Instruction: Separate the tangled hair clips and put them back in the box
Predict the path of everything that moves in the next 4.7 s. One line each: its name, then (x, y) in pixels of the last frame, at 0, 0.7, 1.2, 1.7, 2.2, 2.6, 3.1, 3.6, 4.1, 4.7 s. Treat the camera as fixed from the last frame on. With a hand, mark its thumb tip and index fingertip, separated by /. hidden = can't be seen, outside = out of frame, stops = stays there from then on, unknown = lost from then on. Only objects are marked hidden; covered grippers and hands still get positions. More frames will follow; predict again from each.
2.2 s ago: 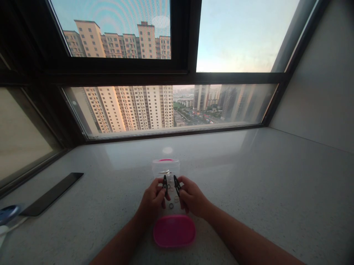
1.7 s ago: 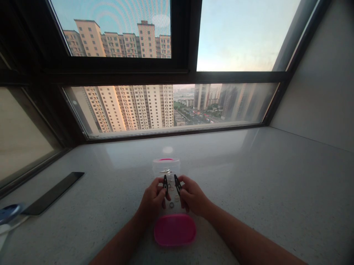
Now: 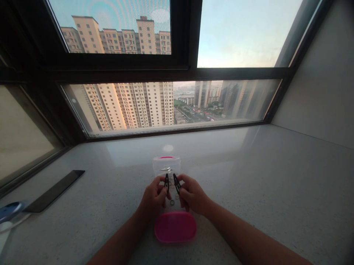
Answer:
right hand: (180, 193)/(174, 185) (178, 193)/(173, 187) (176, 191)/(173, 187) (175, 190)/(173, 190) stops

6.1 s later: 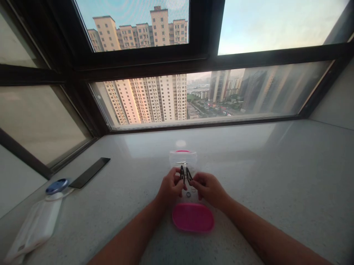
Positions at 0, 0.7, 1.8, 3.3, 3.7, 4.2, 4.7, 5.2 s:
left hand: (184, 181)/(185, 176) (183, 184)/(185, 176) (183, 175)/(185, 175) stops
right hand: (190, 182)/(195, 187) (193, 178)/(196, 184) (193, 175)/(193, 183) (192, 180)/(189, 176) (193, 181)/(189, 177) (193, 180)/(189, 176) (194, 182)/(187, 177) (192, 180)/(187, 179)

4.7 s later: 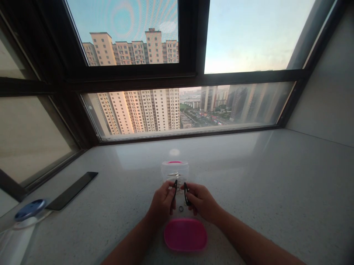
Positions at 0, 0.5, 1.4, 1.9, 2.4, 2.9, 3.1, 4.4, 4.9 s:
left hand: (176, 188)/(178, 190) (175, 188)/(178, 189) (176, 188)/(178, 188) (176, 189)/(178, 189) (175, 189)/(178, 190) (176, 189)/(178, 188) (176, 189)/(178, 188) (180, 194)/(180, 190) (181, 195)/(180, 190)
right hand: (186, 195)/(180, 191) (183, 193)/(179, 192) (183, 191)/(182, 193) (186, 196)/(182, 195) (188, 199)/(183, 198) (184, 194)/(181, 194) stops

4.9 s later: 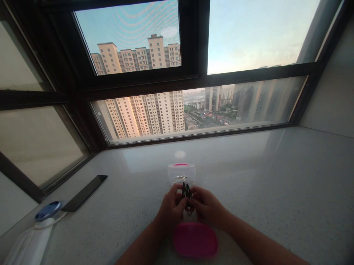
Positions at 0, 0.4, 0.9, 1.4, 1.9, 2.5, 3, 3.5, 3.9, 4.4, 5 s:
black snap hair clip: (184, 189) (184, 189) (184, 189) (185, 188) (187, 190) (174, 181) (173, 180) (176, 179) (176, 179) hidden hidden
black snap hair clip: (188, 191) (188, 190) (189, 190) (189, 189) (190, 190) (175, 182) (174, 180) (178, 180) (178, 180) hidden hidden
pink oval tray: (195, 240) (195, 240) (195, 240) (195, 240) (195, 240) (195, 240) (195, 240) (195, 240) (195, 241) (178, 197) (178, 180)
left hand: (188, 198)/(188, 193) (188, 198)/(188, 192) (189, 197)/(188, 194) (189, 197)/(191, 200) (189, 198)/(192, 205) (176, 184)/(180, 185) (174, 181)/(177, 181) (185, 194)/(183, 198) (185, 228)/(185, 228) (170, 188)/(174, 189) (169, 175)/(173, 166)
right hand: (187, 200)/(187, 199) (188, 199)/(187, 198) (188, 199)/(187, 198) (188, 198)/(187, 198) (190, 196)/(188, 197) (191, 196)/(189, 193) (192, 195)/(190, 192) (200, 190)/(199, 189) (200, 191)/(197, 186) (203, 180)/(197, 177) (194, 170)/(187, 158)

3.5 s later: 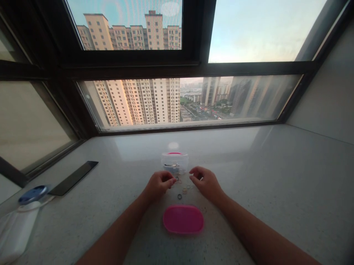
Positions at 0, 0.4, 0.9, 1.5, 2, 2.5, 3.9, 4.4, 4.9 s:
pink oval tray: (183, 219) (184, 220) (170, 182) (171, 168) (177, 156) (178, 160) stops
left hand: (177, 180)/(174, 184) (175, 210)/(175, 210) (163, 175)/(166, 176) (162, 163)/(166, 155) (170, 151)/(172, 152) (172, 154)/(174, 155) (169, 155)/(170, 156) (165, 153)/(168, 156) (171, 156)/(171, 157)
right hand: (192, 177)/(190, 176) (191, 178)/(188, 173) (195, 168)/(189, 165) (187, 158)/(180, 147) (180, 153)/(179, 141) (179, 166)/(178, 153) (183, 164)/(180, 157) (184, 164)/(180, 159) (186, 162)/(182, 155)

